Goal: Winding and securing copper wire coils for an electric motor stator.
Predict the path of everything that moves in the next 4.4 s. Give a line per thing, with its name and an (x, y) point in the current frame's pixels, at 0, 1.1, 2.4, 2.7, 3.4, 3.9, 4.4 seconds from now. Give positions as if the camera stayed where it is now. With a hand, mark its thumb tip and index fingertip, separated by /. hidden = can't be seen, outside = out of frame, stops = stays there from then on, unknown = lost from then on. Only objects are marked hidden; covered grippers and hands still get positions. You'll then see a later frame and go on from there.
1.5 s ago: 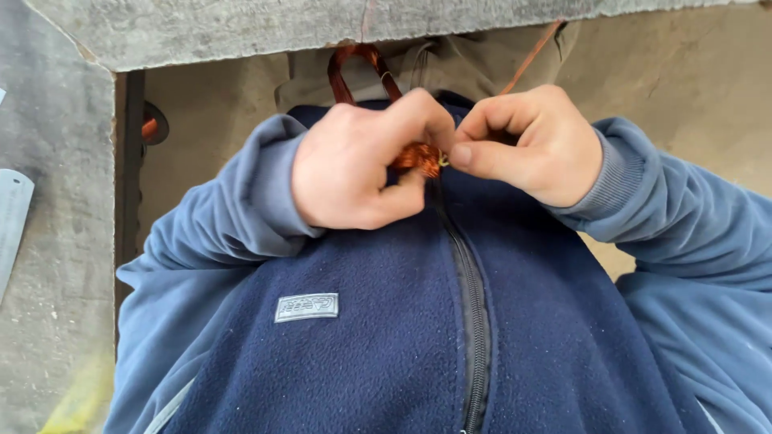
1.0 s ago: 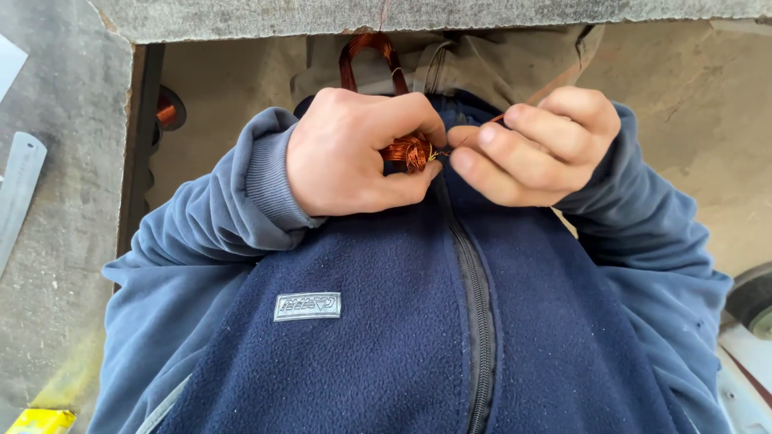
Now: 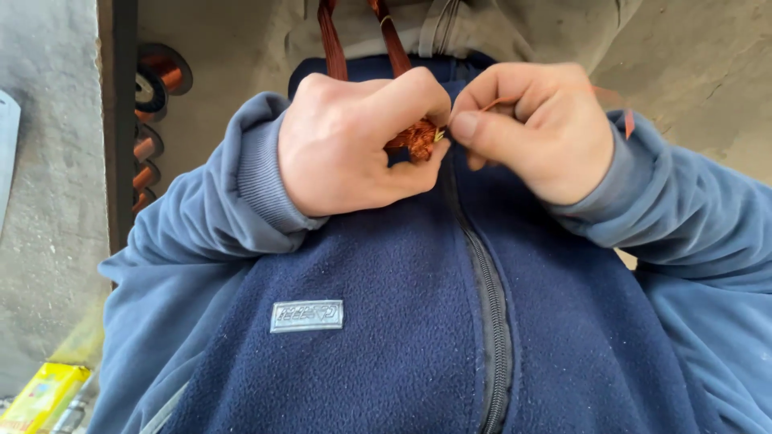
copper wire coil: (388, 84) (367, 94) (355, 102) (355, 106) (371, 95) (366, 86) (365, 86)
left hand: (442, 147)/(427, 123) (427, 146)/(423, 139) (405, 153)/(403, 141) (400, 163)/(400, 149) (407, 149)/(407, 134) (410, 145)/(410, 128) (413, 144)/(414, 133)
right hand: (461, 125)/(453, 128) (457, 149)/(460, 133) (536, 231)/(543, 224) (483, 155)/(482, 177) (429, 134)/(434, 122) (486, 132)/(485, 119) (426, 127)/(431, 113)

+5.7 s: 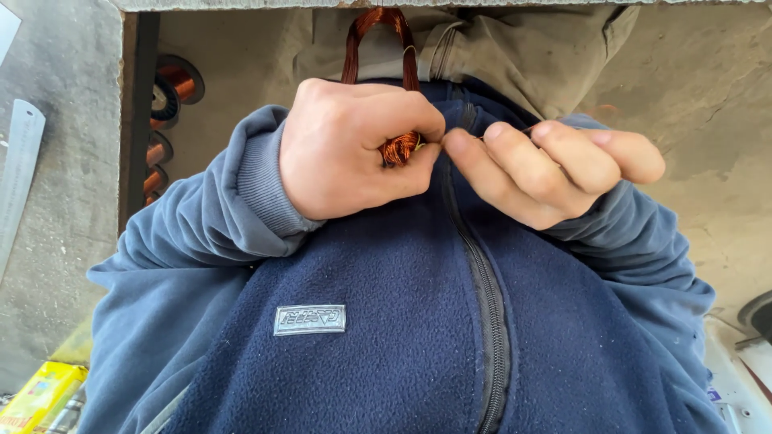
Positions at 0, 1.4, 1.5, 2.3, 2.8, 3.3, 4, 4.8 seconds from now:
copper wire coil: (390, 96) (390, 102) (387, 97) (382, 95) (375, 96) (379, 96) (371, 81) (365, 83)
left hand: (432, 148)/(434, 132) (430, 156)/(429, 146) (424, 152)/(420, 144) (413, 149)/(418, 136) (404, 144)/(405, 129) (417, 142)/(413, 134) (397, 127)/(397, 110) (394, 128)/(395, 118)
right hand: (467, 154)/(453, 133) (466, 155)/(462, 153) (481, 144)/(467, 164) (465, 140)/(446, 160) (446, 132)/(455, 133) (449, 124)/(445, 128) (450, 83)/(441, 109) (511, 87)/(500, 76)

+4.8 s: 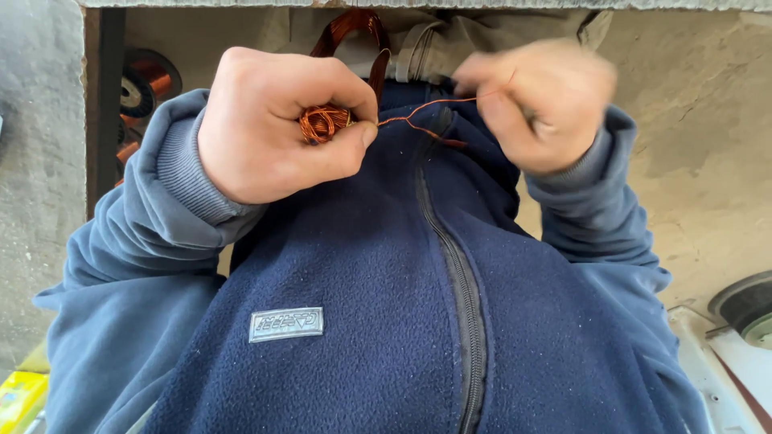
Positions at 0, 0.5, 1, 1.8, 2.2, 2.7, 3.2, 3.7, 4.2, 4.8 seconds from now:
copper wire coil: (334, 87) (329, 89) (332, 99) (337, 91) (380, 42) (411, 2) (373, 9) (390, 26) (358, 9) (404, 4)
left hand: (365, 131)/(366, 121) (364, 121)/(365, 105) (377, 151)/(379, 129) (384, 149)/(382, 138) (362, 91)/(359, 72) (332, 16)/(330, 4) (357, 41)/(365, 21) (326, 41)/(332, 27) (362, 53)/(367, 41) (383, 42)/(385, 36)
right hand: (480, 88)/(470, 77) (451, 112)/(448, 83) (417, 174)/(464, 125) (500, 94)/(506, 91) (513, 118)/(472, 91) (496, 104)/(520, 70) (426, 42)/(401, 64) (538, 117)/(523, 85) (420, 49)/(403, 63) (502, 58)/(498, 51)

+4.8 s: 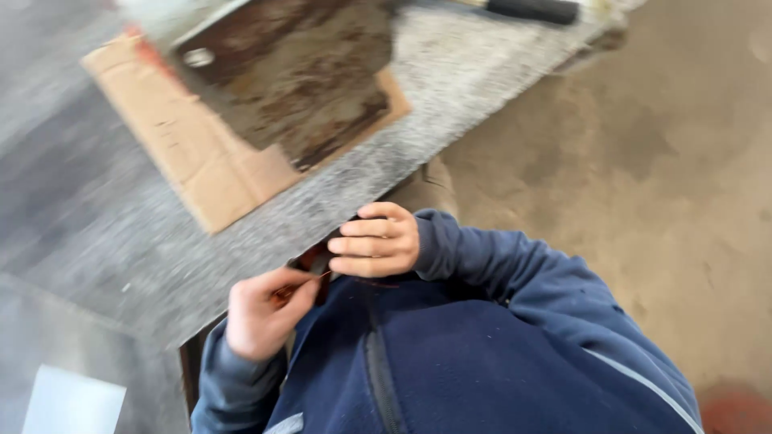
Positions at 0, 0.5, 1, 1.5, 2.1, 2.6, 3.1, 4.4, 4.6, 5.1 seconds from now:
copper wire coil: (302, 271) (301, 277) (300, 275) (288, 280) (286, 290) (289, 289) (282, 294) (297, 286) (279, 290) (274, 301)
left hand: (313, 284)/(315, 280) (322, 283)/(321, 278) (320, 283)/(318, 280) (308, 286)/(308, 283) (308, 297)/(307, 292) (310, 299)/(309, 294) (306, 304)/(305, 300) (287, 316)/(295, 308) (272, 307)/(300, 289) (240, 284)/(304, 267)
right hand: (349, 260)/(336, 264) (344, 275)/(338, 268) (386, 231)/(373, 221) (323, 259)/(313, 258) (353, 256)/(335, 252) (333, 275)/(333, 250) (349, 281)/(349, 272) outside (570, 35)/(572, 16) (411, 237)/(397, 206)

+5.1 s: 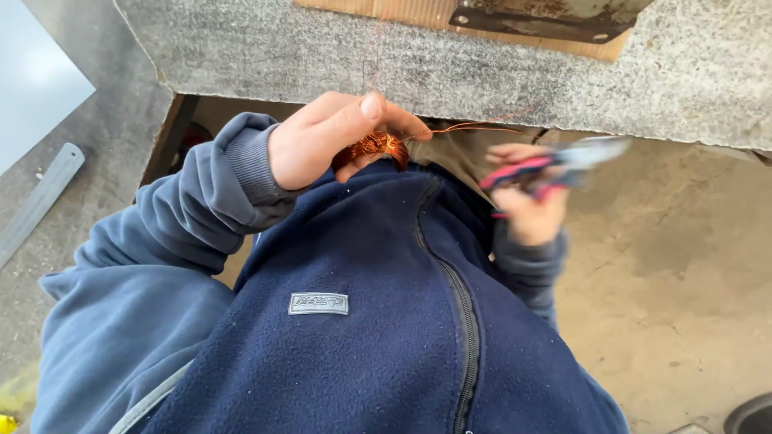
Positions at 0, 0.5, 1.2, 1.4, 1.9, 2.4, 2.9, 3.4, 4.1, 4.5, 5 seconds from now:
copper wire coil: (374, 149) (380, 157) (365, 141) (369, 137) (364, 127) (318, 109) (336, 47) (330, 39) (417, 39) (421, 39) (396, 51)
red and black cutting pliers: (555, 168) (442, 164) (604, 179) (755, 265) (687, 65) (675, 64) stops
left hand: (373, 99)/(423, 139) (388, 127)/(428, 145) (390, 163)/(415, 145) (389, 154)/(415, 136) (359, 151)/(395, 105) (321, 129)/(341, 61) (254, 125)/outside (383, 128)/(394, 86) (413, 106)/(438, 64) (412, 107)/(422, 30) (383, 118)/(401, 88)
right hand: (502, 193)/(515, 154) (431, 191)/(438, 130) (624, 198)/(617, 159) (715, 244)/outside (668, 100)/(716, 60) (447, 151)/(479, 90) (441, 82)/(444, 83) (448, 121)/(465, 44) (431, 139)/(442, 124) (430, 137)/(431, 110) (436, 125)/(435, 109)

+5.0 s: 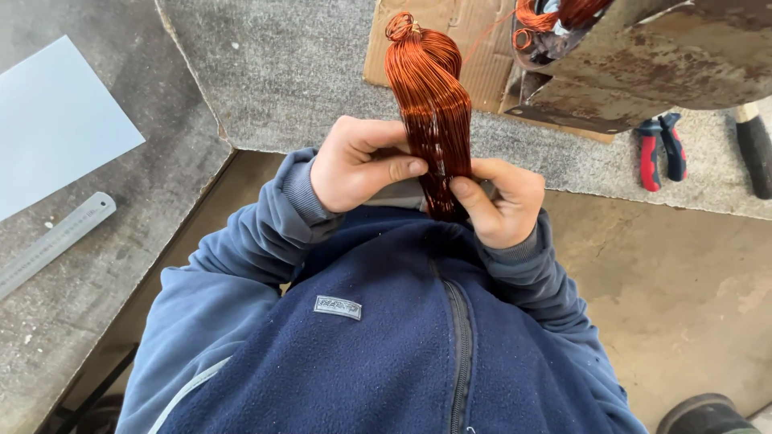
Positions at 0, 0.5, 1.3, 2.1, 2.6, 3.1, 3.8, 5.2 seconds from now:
copper wire coil: (434, 118) (457, 139) (454, 119) (457, 110) (466, 118) (456, 132) (456, 117) (435, 95)
left hand: (421, 166)/(438, 145) (420, 186)/(429, 167) (415, 187)/(430, 147) (420, 173)/(427, 131) (429, 180)/(436, 163) (423, 172)/(432, 150) (451, 185)/(456, 125) (442, 155)/(459, 124)
right hand: (457, 177)/(457, 165) (459, 178)/(473, 164) (447, 154)/(465, 142) (456, 139)/(479, 131) (476, 143)/(494, 128) (487, 154)/(490, 133) (469, 141)/(487, 135) (470, 158)/(478, 132)

